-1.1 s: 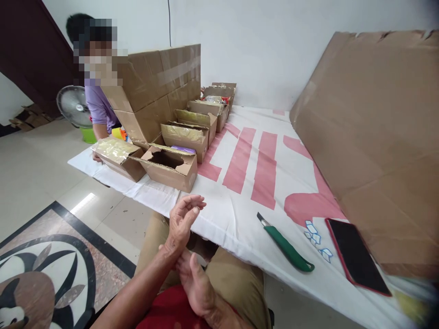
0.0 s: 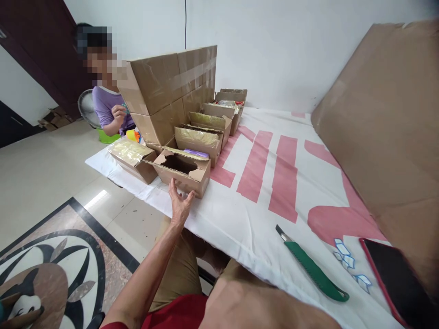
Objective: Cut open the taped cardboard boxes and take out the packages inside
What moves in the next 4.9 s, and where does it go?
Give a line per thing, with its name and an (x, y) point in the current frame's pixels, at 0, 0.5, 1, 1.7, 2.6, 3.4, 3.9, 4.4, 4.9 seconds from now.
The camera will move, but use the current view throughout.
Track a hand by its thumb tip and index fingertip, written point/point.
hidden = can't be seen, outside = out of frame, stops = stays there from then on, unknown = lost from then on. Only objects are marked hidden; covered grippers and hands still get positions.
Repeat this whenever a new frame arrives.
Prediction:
open cardboard box with torn flaps: (181, 173) (181, 169) (180, 169) (185, 165) (189, 161) (190, 161) (193, 153) (200, 147) (203, 142)
left hand: (193, 191)/(172, 178) (193, 189)/(170, 176) (184, 183)/(163, 171) (187, 180)/(167, 167) (190, 175)/(171, 162) (190, 175)/(173, 161) (196, 167)/(178, 156) (202, 160)/(184, 150) (205, 155)/(187, 145)
right hand: (351, 327)/(264, 263) (195, 195)/(206, 178) (195, 194)/(206, 176) (198, 190)/(210, 174) (200, 184)/(211, 169) (201, 184)/(210, 169) (205, 176)/(211, 164) (211, 167)/(214, 159) (212, 160)/(216, 158)

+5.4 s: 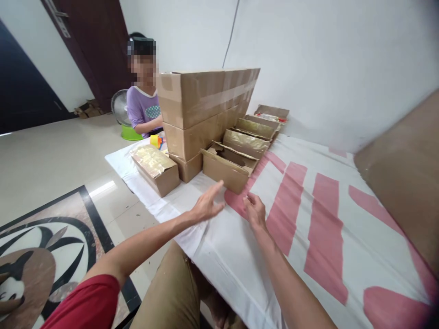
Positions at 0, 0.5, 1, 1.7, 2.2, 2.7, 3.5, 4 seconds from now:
cardboard box with yellowish tape: (156, 169) (157, 168) (206, 210) (261, 231) stops
left hand: (222, 204)/(222, 183) (138, 148)/(135, 149) (178, 200)/(176, 192) (219, 255)/(210, 232) (283, 316)/(286, 310) (280, 315)/(283, 309) stops
right hand: (242, 196)/(243, 191) (161, 188)/(169, 175) (230, 239)/(237, 226) outside outside outside outside outside

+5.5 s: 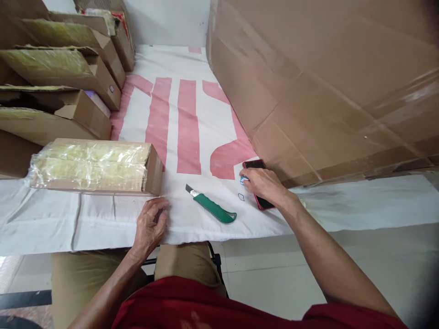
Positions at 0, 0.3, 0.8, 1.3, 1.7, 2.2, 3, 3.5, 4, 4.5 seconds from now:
small blue and white labels: (244, 180) (246, 181) (244, 196) (240, 195) (182, 210) (133, 234) outside hidden hidden hidden
left hand: (163, 210)/(169, 205) (163, 210)/(169, 205) (163, 210)/(168, 205) (178, 215)/(185, 209) (179, 219)/(178, 209) (112, 243)/(132, 230) outside unknown
right hand: (245, 179)/(240, 179) (246, 183)/(243, 184) (246, 198)/(238, 200) (236, 200)/(236, 201) (177, 220)/(175, 214) (133, 240)/(133, 209) (93, 223)/(87, 223) unknown

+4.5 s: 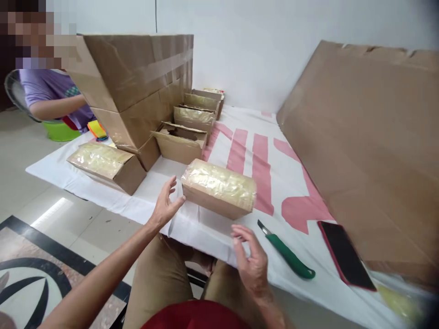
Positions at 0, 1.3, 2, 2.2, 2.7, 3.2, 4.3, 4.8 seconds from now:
cardboard box with yellowish tape: (219, 188) (228, 208) (226, 208) (227, 209) (228, 211) stops
green utility knife: (286, 252) (274, 214) (215, 189) (218, 190) (244, 202) (320, 212) (280, 242) (280, 242)
left hand: (184, 195)/(178, 177) (198, 199)/(194, 182) (197, 197)/(193, 183) (195, 197)/(193, 185) (196, 199)/(195, 190) (196, 200)/(196, 190) (199, 215)/(189, 213) (183, 216)/(190, 219)
right hand: (234, 237)/(230, 228) (281, 222)/(271, 218) (217, 194)/(221, 195) (221, 195)/(226, 198) (242, 202)/(258, 210) (325, 213)/(321, 212) (271, 191)/(270, 203) (261, 193)/(257, 186)

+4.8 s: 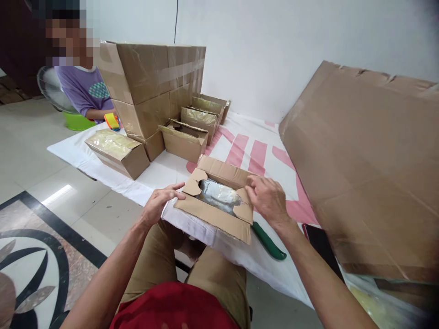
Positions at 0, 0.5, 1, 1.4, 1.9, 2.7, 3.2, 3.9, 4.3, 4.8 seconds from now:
cardboard box with yellowish tape: (218, 198) (219, 201) (220, 197) (236, 202) (242, 197) (249, 185) stops
white snack packets: (219, 194) (212, 192) (216, 189) (238, 183) (257, 168) (205, 226) (168, 201) (182, 151) stops
left hand: (177, 194)/(182, 199) (190, 198)/(191, 187) (189, 209)/(186, 197) (206, 196)/(199, 190) (211, 192)/(209, 186) (176, 213)/(184, 196) (154, 196)/(152, 189) (176, 164)/(171, 154) (183, 174)/(183, 164) (192, 200)/(191, 188)
right hand: (248, 186)/(245, 181) (222, 193)/(221, 192) (227, 187)/(227, 191) (255, 181)/(252, 186) (278, 165)/(274, 167) (209, 170)/(195, 168) (179, 210)/(179, 197) (190, 161)/(194, 159) (190, 160)/(192, 162) (237, 240)/(229, 229)

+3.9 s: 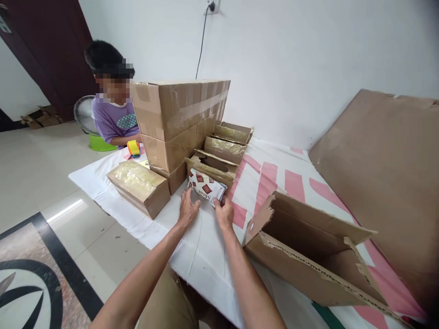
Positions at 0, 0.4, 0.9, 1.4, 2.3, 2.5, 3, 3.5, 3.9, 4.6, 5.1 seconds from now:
open cardboard box with torn flaps: (211, 170) (211, 170) (211, 170) (211, 170) (211, 170) (211, 170) (211, 170) (211, 170) (216, 163) (218, 158) (218, 158)
cardboard box with yellowish tape: (312, 254) (312, 254) (312, 254) (318, 268) (196, 204) (197, 200) (197, 197) (199, 193) (202, 187) (207, 182) (206, 183)
left hand: (198, 201)/(192, 187) (206, 214)/(206, 200) (225, 261)/(221, 240) (279, 265)/(259, 234) (184, 217)/(165, 206) (201, 231)/(181, 214) (203, 222)/(183, 204) (205, 216)/(184, 199) (208, 208)/(189, 192) (209, 203)/(193, 187) (152, 223)/(142, 204)
right hand: (215, 198)/(217, 194) (214, 197)/(215, 197) outside (356, 322)/(366, 289) (218, 243)/(222, 224) (217, 240)/(220, 220) (217, 241)/(217, 221) (217, 242)/(217, 222) (217, 242)/(217, 221) (217, 242)/(216, 222) (216, 236)/(216, 221)

